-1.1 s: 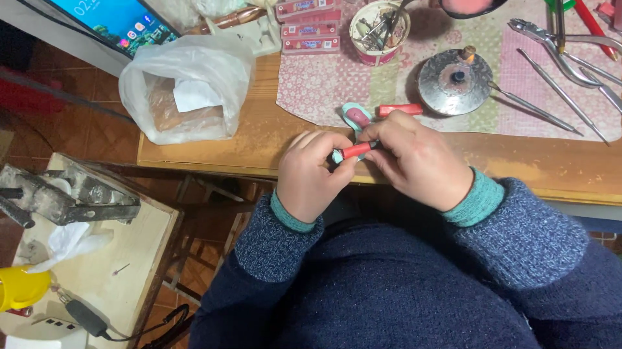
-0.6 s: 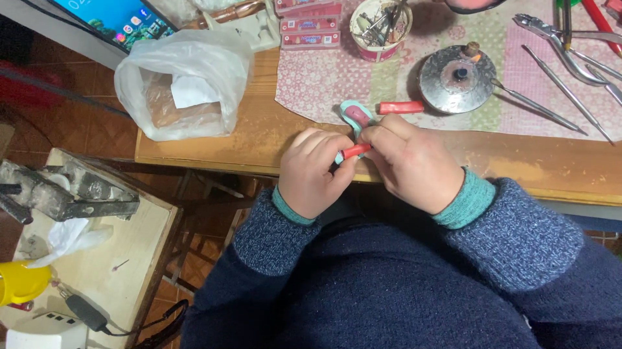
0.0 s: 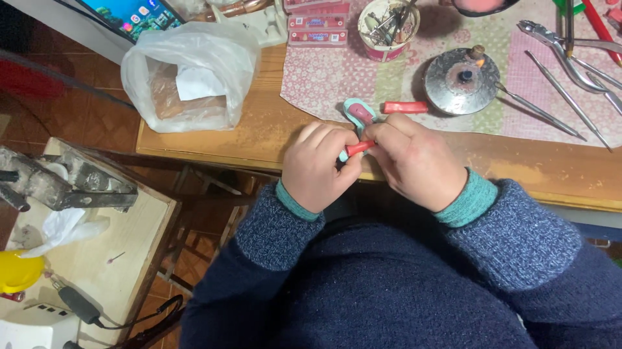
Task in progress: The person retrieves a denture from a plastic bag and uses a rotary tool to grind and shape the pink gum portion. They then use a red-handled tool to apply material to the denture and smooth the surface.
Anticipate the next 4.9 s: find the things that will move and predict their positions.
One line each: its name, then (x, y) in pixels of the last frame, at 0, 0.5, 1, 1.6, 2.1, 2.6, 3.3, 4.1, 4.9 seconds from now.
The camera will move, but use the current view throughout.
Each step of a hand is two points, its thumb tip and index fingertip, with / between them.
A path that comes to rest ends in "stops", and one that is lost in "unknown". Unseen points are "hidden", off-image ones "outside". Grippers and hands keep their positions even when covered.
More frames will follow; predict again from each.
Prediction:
light blue dental model with pink gum: (365, 127) (363, 127) (361, 126) (361, 126) (361, 127) (360, 126) (363, 124) (353, 143) (363, 137)
short red wax strip: (360, 147) (359, 147) (359, 148) (355, 147) (355, 149) (356, 149) (357, 148) (339, 142) (338, 122)
left hand: (357, 153)/(352, 142) (359, 148)/(355, 140) (356, 151)/(350, 144) (348, 155)/(341, 145) (348, 154)/(341, 146) (354, 154)/(347, 146) (356, 152)/(351, 142) (332, 155)/(325, 99) (331, 140)/(330, 104)
right hand: (369, 151)/(366, 138) (369, 153)/(364, 138) (367, 153)/(362, 138) (367, 152)/(364, 137) (365, 152)/(364, 138) (366, 154)/(363, 139) (367, 153)/(364, 139) (370, 160)/(371, 100) (369, 158)/(422, 68)

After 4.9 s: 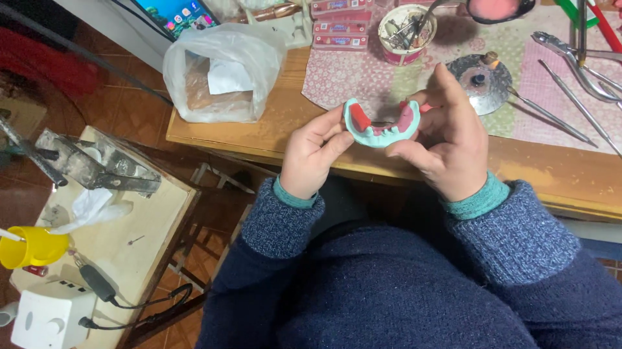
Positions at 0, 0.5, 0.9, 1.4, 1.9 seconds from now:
light blue dental model with pink gum: (382, 133) (382, 131) (371, 131) (361, 117) (360, 116)
short red wax strip: (360, 117) (360, 116) (354, 122) (357, 99) (358, 94)
long red wax strip: (425, 108) (425, 108) (425, 108) (421, 111) (409, 119)
left hand: (351, 135)/(352, 102) (363, 147)/(352, 94) (379, 147)/(356, 84) (359, 137)/(364, 72) (360, 145)/(351, 61)
right hand: (386, 153)/(443, 69) (385, 152)/(434, 78) (386, 153)/(403, 103) (429, 123)/(433, 93) (409, 121)/(418, 111)

